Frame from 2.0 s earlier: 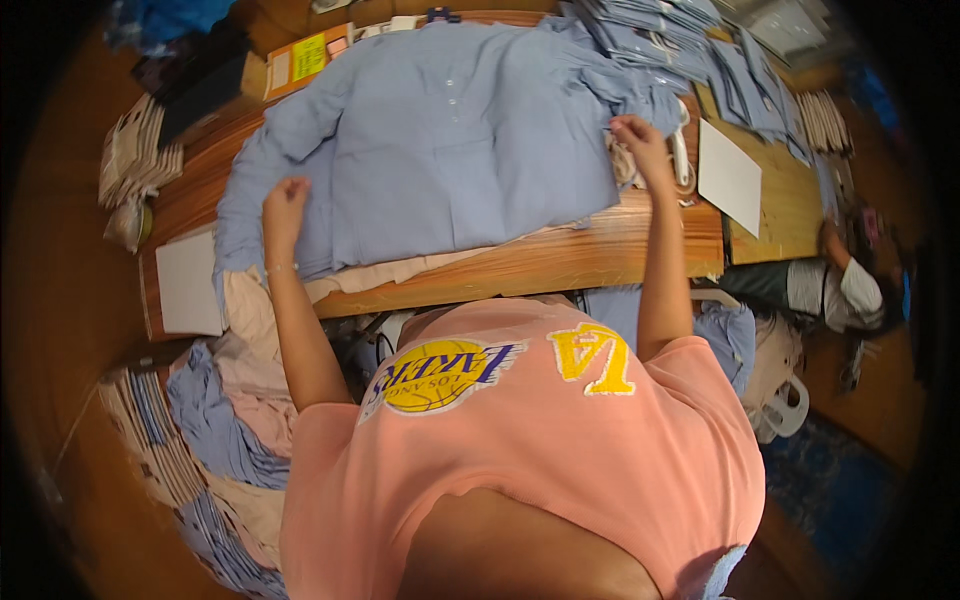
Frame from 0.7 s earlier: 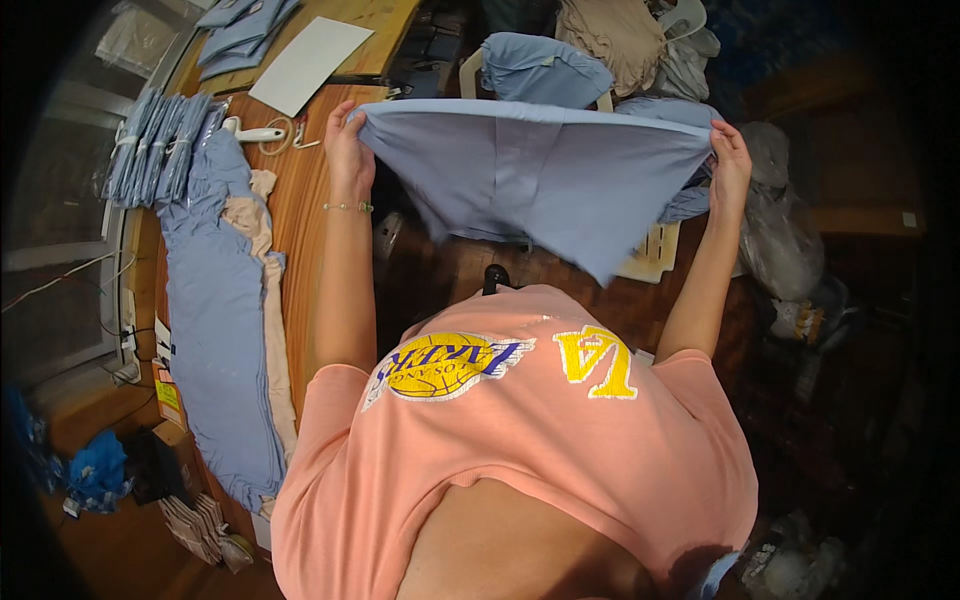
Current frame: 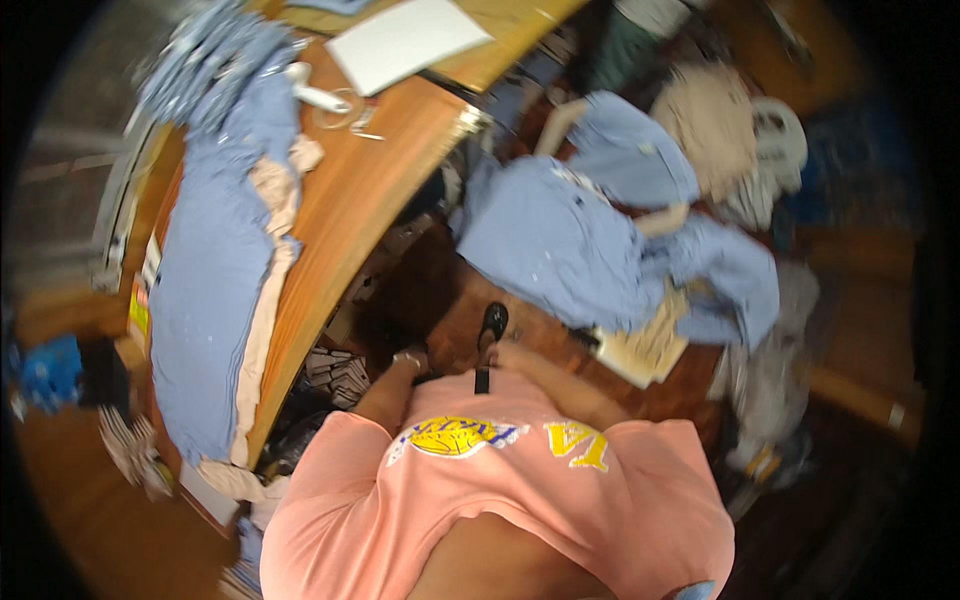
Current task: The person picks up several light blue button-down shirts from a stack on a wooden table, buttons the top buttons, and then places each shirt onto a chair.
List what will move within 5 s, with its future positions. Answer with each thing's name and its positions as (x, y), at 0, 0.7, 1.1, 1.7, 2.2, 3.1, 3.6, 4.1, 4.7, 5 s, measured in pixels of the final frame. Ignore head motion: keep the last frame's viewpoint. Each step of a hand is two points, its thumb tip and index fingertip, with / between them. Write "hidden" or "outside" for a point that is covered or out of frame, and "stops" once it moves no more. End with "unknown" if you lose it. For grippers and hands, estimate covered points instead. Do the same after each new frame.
light blue button-down shirt: (210, 292) (210, 292) (210, 292) (210, 292) (210, 292) (217, 315) (246, 298) (231, 300) (145, 313) (142, 319)
left hand: (434, 352)/(430, 344) (405, 386)/(400, 382) (388, 390)/(387, 389) (331, 411)/(341, 412) (226, 397)/(221, 397) (233, 427)/(235, 427) (211, 304)/(208, 298) (196, 298)/(192, 293) (87, 335)/(83, 333) (64, 324)/(59, 325)
right hand: (494, 356)/(489, 351) (458, 370)/(460, 364) (445, 352)/(451, 347) (366, 288)/(369, 290) (275, 263)/(263, 259) (297, 262)/(297, 260) (221, 291)/(225, 284) (201, 287)/(203, 288) (99, 322)/(90, 302) (99, 316)/(94, 307)

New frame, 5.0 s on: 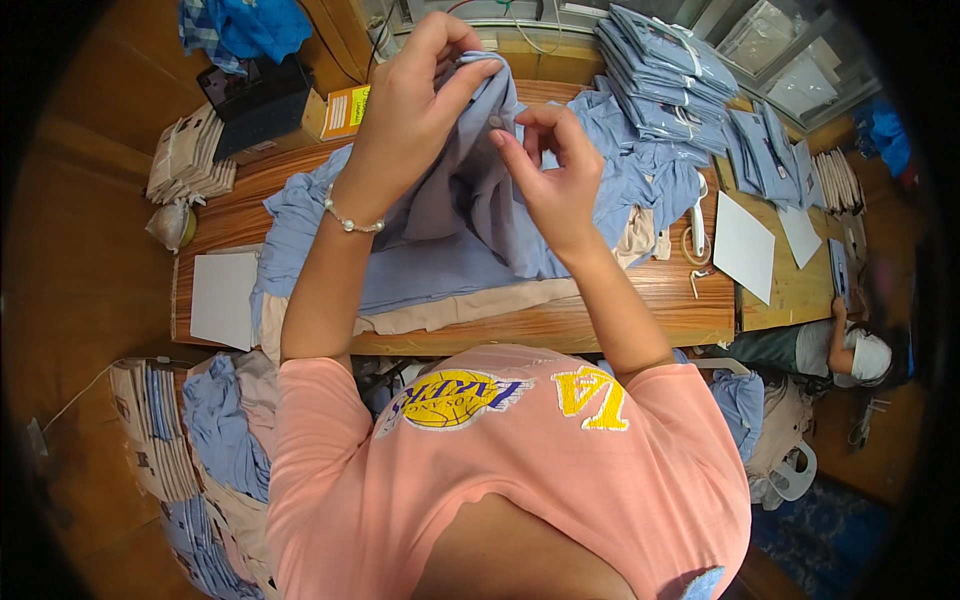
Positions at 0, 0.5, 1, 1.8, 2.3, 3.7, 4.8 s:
light blue button-down shirt: (480, 187) (486, 195) (396, 179) (523, 242) (510, 244) stops
left hand: (490, 69)/(471, 52) (514, 78)/(498, 65) (265, 26)/(247, 28) (468, 174)/(462, 165) (478, 225)/(475, 210) (475, 248)/(470, 240) (472, 251)/(463, 235)
right hand: (503, 137)/(523, 129) (497, 119)/(499, 101) (325, 87)/(320, 72) (525, 166)/(527, 161) (517, 215)/(519, 207) (527, 239)/(531, 231) (525, 243)/(530, 236)

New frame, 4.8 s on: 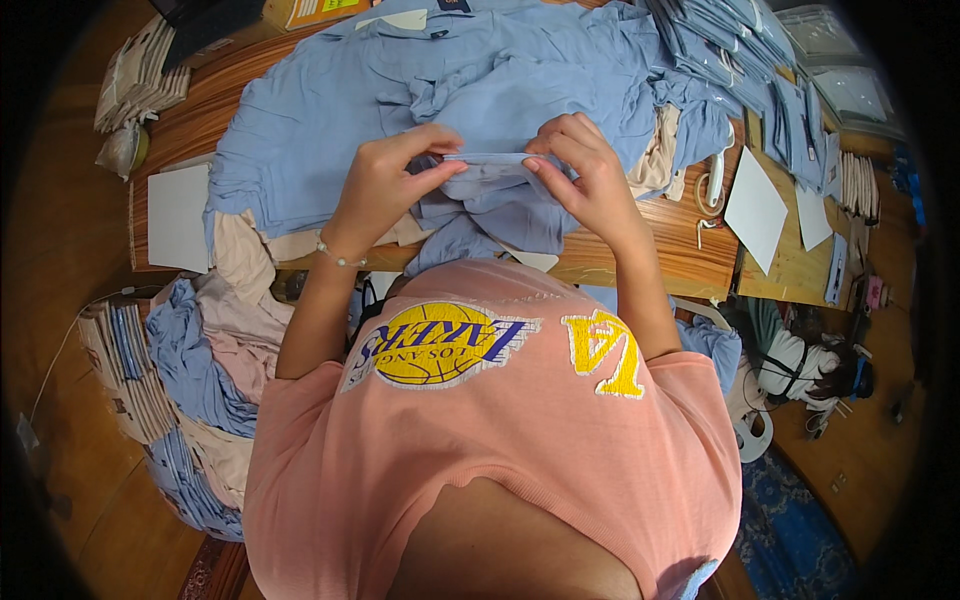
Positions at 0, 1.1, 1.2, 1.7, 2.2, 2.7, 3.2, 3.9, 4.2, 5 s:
light blue button-down shirt: (502, 153) (502, 154) (502, 155) (508, 159) (507, 153) (516, 130) (491, 123) (520, 126) (483, 125) (482, 125)
left hand: (460, 167)/(450, 147) (458, 169)/(434, 163) (459, 169)/(433, 163) (459, 169)/(439, 129) (353, 154)/(354, 146) (401, 96)/(390, 87) (220, 76)/(247, 56) (405, 148)/(400, 163) (265, 156)/(278, 144) (257, 140)/(273, 130)
right hand: (530, 165)/(537, 157) (533, 168)/(540, 160) (534, 168)/(540, 160) (549, 152)/(555, 144) (740, 129)/(733, 129) (716, 71)/(706, 67) (833, 134)/(828, 122) (648, 67)/(664, 71) (641, 55)/(643, 64) (631, 45)/(630, 49)

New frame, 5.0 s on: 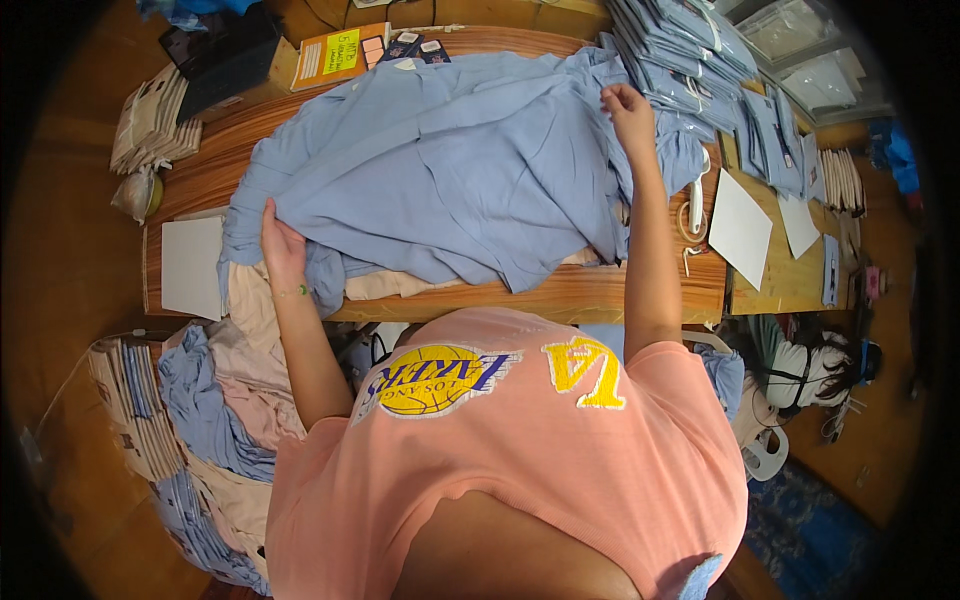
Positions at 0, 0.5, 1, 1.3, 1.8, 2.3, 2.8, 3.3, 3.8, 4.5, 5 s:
light blue button-down shirt: (473, 180) (453, 176) (444, 35) (458, 192) (466, 211) stops
left hand: (269, 196)/(283, 188) (198, 200)/(211, 187) (110, 134)/(124, 112) (273, 306)/(265, 286) (445, 178)/(444, 166) (452, 174)/(448, 168) (452, 172)/(449, 171) (453, 175)/(450, 168) (453, 176)/(452, 171) (456, 179)/(460, 173) (461, 174)/(465, 171)
right hand: (601, 89)/(602, 92) (652, 91)/(641, 87) (783, 66)/(776, 51) (662, 260)/(666, 248) (483, 174)/(480, 164) (475, 178)/(478, 175) (472, 174)/(475, 172) (470, 177)/(473, 173) (470, 174)/(474, 171) (472, 178)/(471, 168) (460, 280)/(448, 231)

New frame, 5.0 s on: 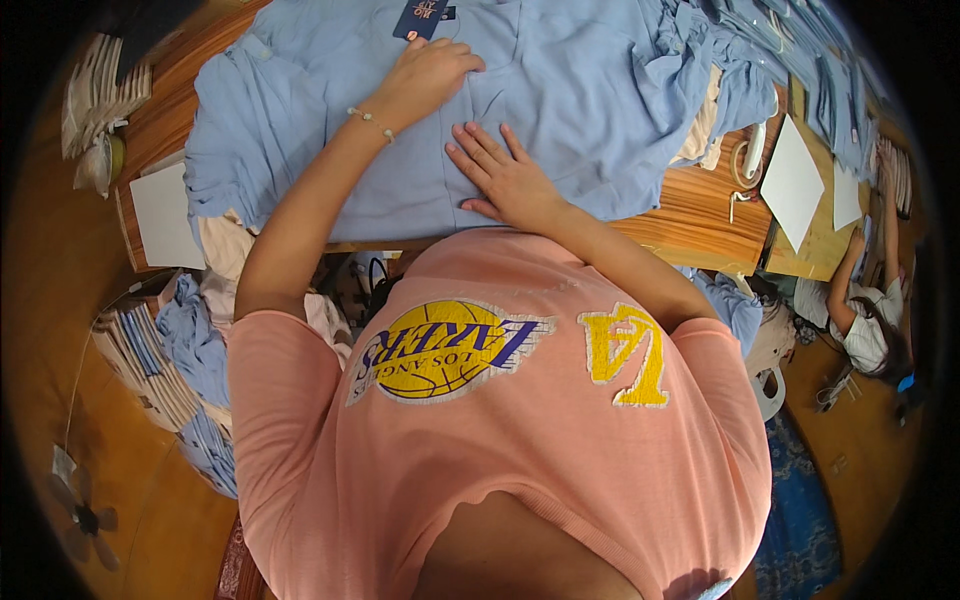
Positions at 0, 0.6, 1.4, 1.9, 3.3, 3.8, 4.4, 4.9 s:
left hand: (468, 74)/(474, 69) (472, 68)/(457, 61) (457, 76)/(444, 64) (503, 71)/(486, 64) (457, 75)/(446, 70) (456, 76)/(445, 65) (455, 78)/(443, 58) (415, 84)/(403, 59)

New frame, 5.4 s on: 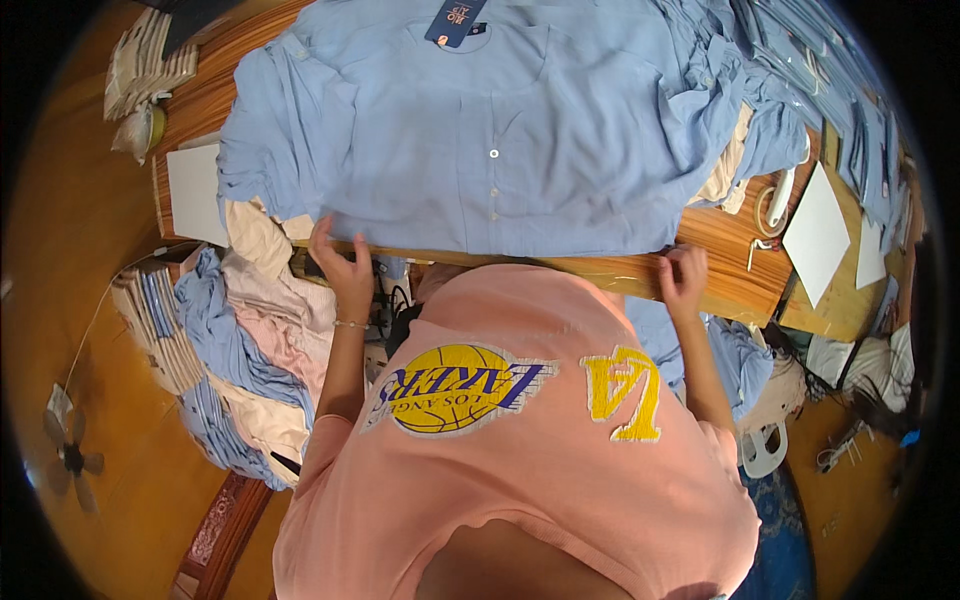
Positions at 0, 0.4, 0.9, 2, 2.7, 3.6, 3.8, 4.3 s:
light blue button-down shirt: (492, 142) (492, 142) (492, 142) (492, 142) (492, 142) (495, 140) (493, 138) (466, 127)
left hand: (358, 238)/(327, 221) (355, 314)/(325, 303) (364, 310)/(329, 300) (325, 208)/(286, 197) (329, 196)/(305, 181) (493, 100)/(506, 89) (493, 103)/(506, 98) (471, 30)/(484, 15)
right hand: (656, 259)/(664, 257) (659, 254)/(669, 241) (656, 250)/(667, 238) (515, 554)/(471, 504) outside (489, 146)/(512, 136) (490, 146)/(514, 138) (522, 72)/(527, 69)

